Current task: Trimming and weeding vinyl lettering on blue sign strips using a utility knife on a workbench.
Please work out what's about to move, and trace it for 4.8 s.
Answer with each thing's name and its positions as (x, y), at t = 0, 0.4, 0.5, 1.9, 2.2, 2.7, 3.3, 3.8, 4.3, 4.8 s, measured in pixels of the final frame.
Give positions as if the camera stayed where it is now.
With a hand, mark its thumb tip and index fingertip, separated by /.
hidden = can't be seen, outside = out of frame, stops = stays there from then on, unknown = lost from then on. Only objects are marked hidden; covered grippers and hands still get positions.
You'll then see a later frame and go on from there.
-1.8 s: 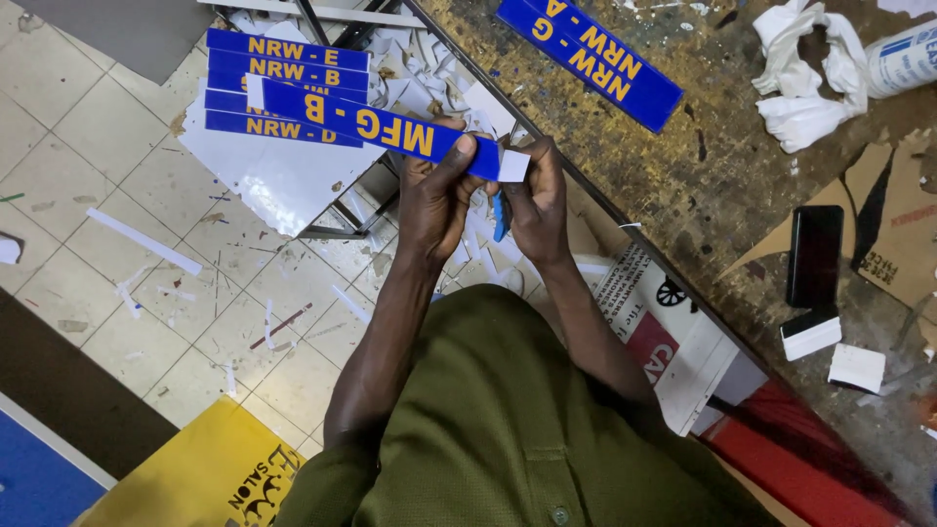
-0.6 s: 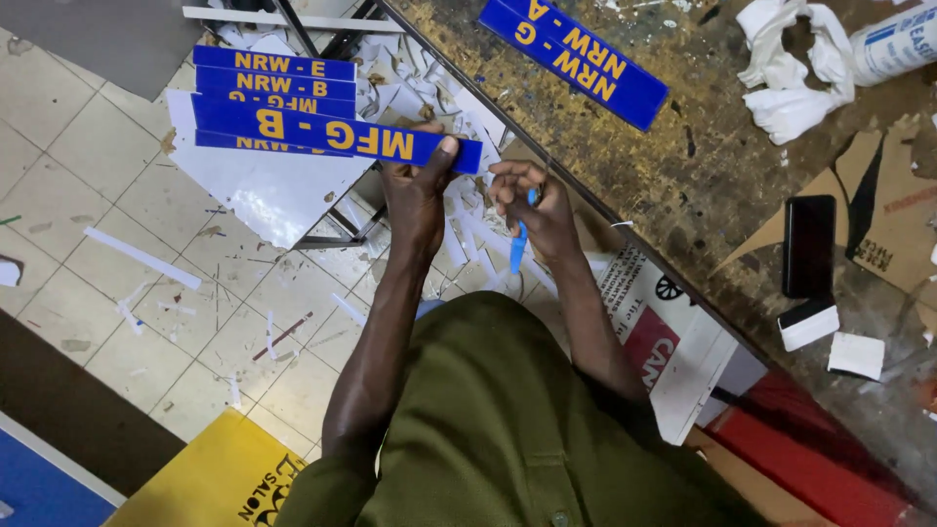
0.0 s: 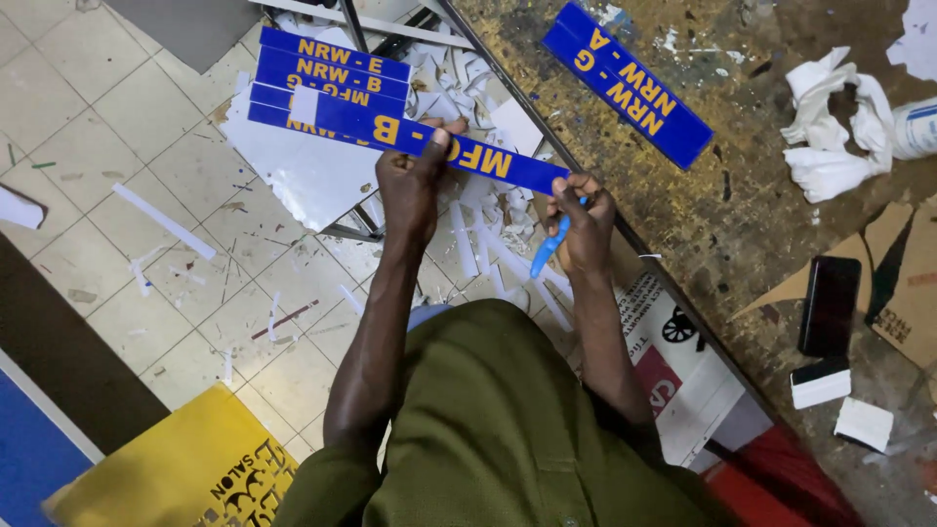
blue MFG - B sign strip: (430, 143) (432, 155) (433, 154) (450, 107) (470, 105) (448, 93) (480, 106) (395, 91) (374, 99) (400, 97)
blue-handled knife: (561, 234) (546, 238) (547, 236) (491, 218) (500, 215) (505, 254) (528, 223) (535, 230) (536, 232) (524, 235)
left hand: (444, 131)/(442, 116) (364, 123)/(400, 113) (346, 116)/(385, 109) (453, 151)/(461, 190) (466, 141)/(481, 178) (456, 124)/(466, 158) (494, 142)/(489, 177) (460, 151)/(460, 149) (459, 151)/(448, 153) (492, 147)/(473, 135)
right hand: (556, 181)/(563, 188) (539, 189)/(539, 199) (545, 187)/(545, 196) (493, 164)/(484, 182) (500, 157)/(502, 178) (507, 214)/(505, 229) (502, 200)/(502, 173) (515, 193)/(492, 177) (536, 179)/(531, 172) (515, 192)/(521, 181)

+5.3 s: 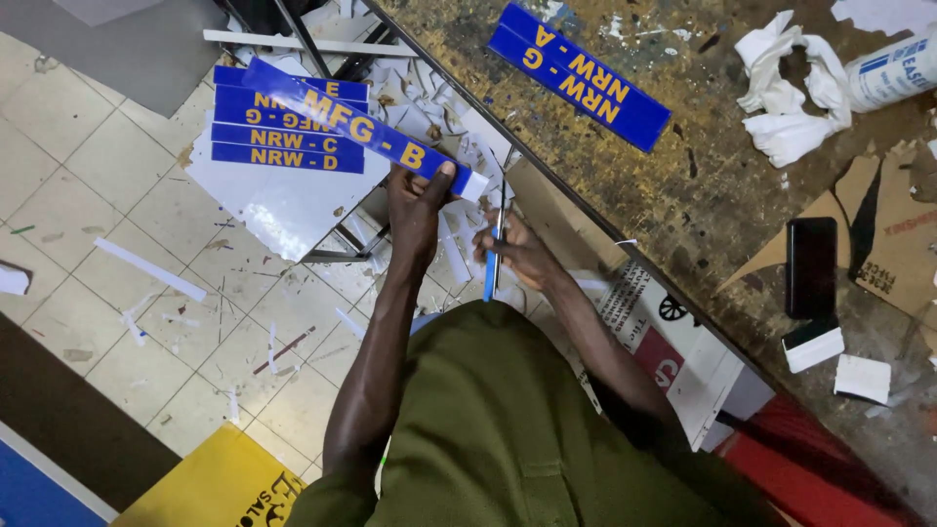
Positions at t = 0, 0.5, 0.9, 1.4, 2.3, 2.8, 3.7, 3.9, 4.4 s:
blue MFG - B sign strip: (363, 130) (357, 114) (368, 105) (378, 104) (374, 106) (385, 117) (369, 113) (357, 110) (352, 103)
blue-handled knife: (495, 246) (489, 204) hidden hidden hidden hidden (487, 195) (481, 221) (521, 180)
left hand: (448, 164)/(433, 161) (450, 160)/(433, 153) (458, 169)/(440, 151) (475, 168)/(458, 148) (471, 158)/(456, 149) (468, 156)/(462, 154) (466, 141)/(461, 144) (460, 136)/(452, 137) (464, 135)/(452, 134)
right hand: (482, 241)/(485, 215) (503, 161)/(490, 181) (501, 167)/(484, 188) (506, 172)/(487, 188) (511, 166)/(487, 186) (510, 157)/(499, 186) (492, 158)/(479, 178) (482, 188)/(472, 203) (523, 170)/(519, 140)

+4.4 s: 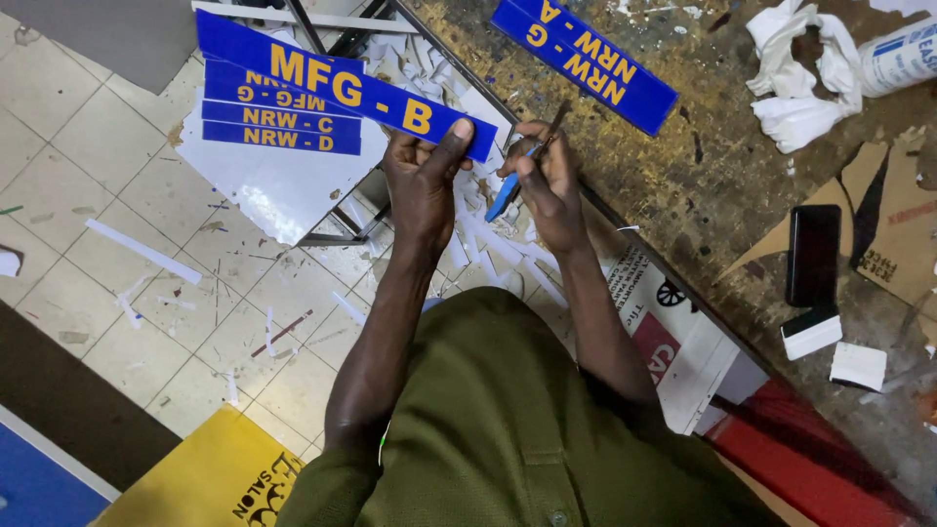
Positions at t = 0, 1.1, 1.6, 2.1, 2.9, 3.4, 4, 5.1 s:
blue MFG - B sign strip: (348, 88) (579, 129) (565, 75) (551, 55) (591, 52) (592, 50) (589, 51) (584, 67)
blue-handled knife: (523, 171) (686, 210) (660, 175) (616, 158) (661, 158) (664, 169) hidden (644, 188)
left hand: (464, 124)/(452, 122) (511, 78)/(474, 65) outside/(479, 9) (580, 93)/(569, 83) outside/(499, 0) (505, 46)/(507, 34) (500, 11)/outside (504, 25)/(510, 0)
right hand: (524, 161)/(522, 129) (679, 169)/(673, 185) (658, 143)/(655, 150) (645, 118)/(626, 139) (679, 105)/(670, 112) (664, 128)/(663, 115) (660, 113)/(683, 93) (659, 140)/(666, 136)

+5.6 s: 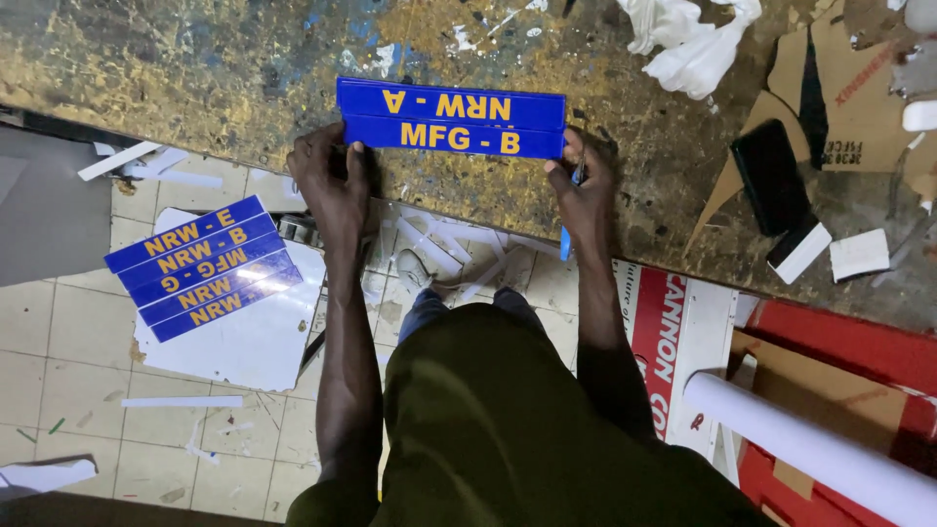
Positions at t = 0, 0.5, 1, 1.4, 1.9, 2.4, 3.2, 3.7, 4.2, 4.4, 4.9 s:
blue-handled knife: (571, 205) (575, 188) (572, 184) (570, 186) (579, 188) (575, 181) (538, 115) (536, 120) (548, 115) (565, 117) (587, 189)
left hand: (354, 145)/(343, 124) (358, 145)/(343, 123) (354, 151)/(339, 122) (357, 150)/(339, 121) (352, 113)/(309, 76) (353, 120)/(339, 90) (396, 151)/(418, 78) (378, 150)/(401, 74) (381, 159)/(402, 70) (414, 153)/(429, 87) (430, 154)/(443, 134)
right hand: (554, 158)/(569, 129) (555, 154)/(563, 131) (548, 151)/(556, 127) (546, 156)/(549, 146) (560, 129)/(556, 109) (555, 128)/(557, 107) (531, 164)/(532, 86) (531, 164)/(536, 90) (536, 171)/(565, 69) (543, 163)/(568, 94) (557, 145)/(561, 131)

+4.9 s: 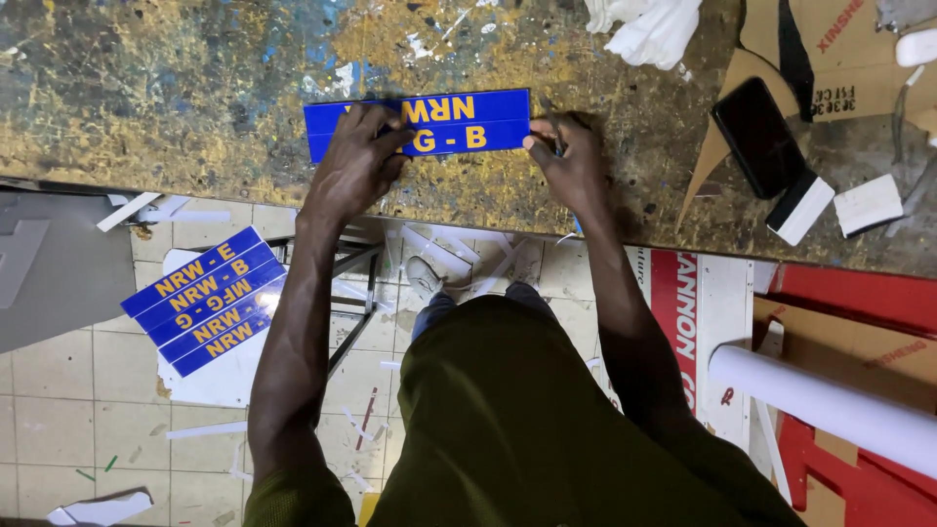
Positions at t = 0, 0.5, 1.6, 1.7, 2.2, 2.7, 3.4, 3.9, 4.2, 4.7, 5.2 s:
blue MFG - B sign strip: (420, 141) (419, 143) (452, 150) (456, 155) (472, 161) (457, 143) (388, 100) (414, 99) (375, 109) (476, 152) (453, 185)
blue-handled knife: (565, 176) (566, 193) (545, 165) (518, 172) (499, 137) (535, 183) (582, 242) (515, 203) (498, 237) (596, 194) (572, 222)
left hand: (403, 163)/(413, 143) (406, 163)/(412, 145) (444, 163)/(442, 178) (450, 166)/(452, 182) (458, 173)/(469, 189) (439, 144)/(455, 164) (369, 94)/(386, 116) (402, 102)/(413, 120) (359, 112)/(377, 135) (451, 160)/(462, 159) (377, 218)/(371, 175)
right hand: (528, 136)/(530, 121) (531, 139)/(531, 122) (597, 106)/(521, 116) (541, 115)/(493, 139) (520, 94)/(487, 132) (488, 151)/(468, 169) (555, 250)/(560, 246) (482, 193)/(468, 187) (481, 246)/(471, 246) (579, 138)/(571, 125) (556, 177)/(558, 186)

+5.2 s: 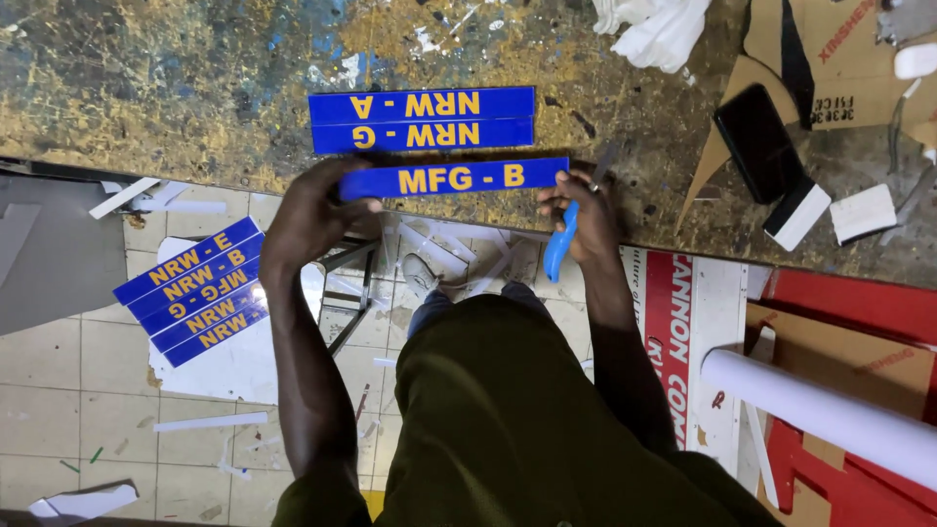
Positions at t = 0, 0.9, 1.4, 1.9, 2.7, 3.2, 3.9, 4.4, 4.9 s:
blue MFG - B sign strip: (455, 179) (422, 145) (423, 143) (425, 149) (425, 141) (428, 145) (427, 141) (425, 131) (425, 129)
blue-handled knife: (572, 220) (546, 201) (547, 200) (546, 201) (543, 204) (544, 206) (541, 135) (540, 118) (517, 93)
stack of blue NRW sign strips: (422, 120) (422, 120) (419, 106) (420, 106) (419, 104) (422, 106) (421, 103) (422, 94) (424, 104)
left hand: (378, 208)/(374, 165) (346, 150)/(324, 140) (345, 131)/(337, 116) (382, 161)/(357, 136) (413, 142)/(392, 128) (420, 160)/(402, 126) (409, 156)/(400, 122) (381, 163)/(371, 67) (372, 154)/(384, 75)
right hand: (557, 174)/(559, 184) (526, 141)/(534, 115) (521, 145)/(535, 102) (524, 145)/(531, 121) (528, 147)/(537, 119) (529, 150)/(537, 117) (526, 153)/(530, 109) (517, 155)/(538, 85) (517, 153)/(518, 75)

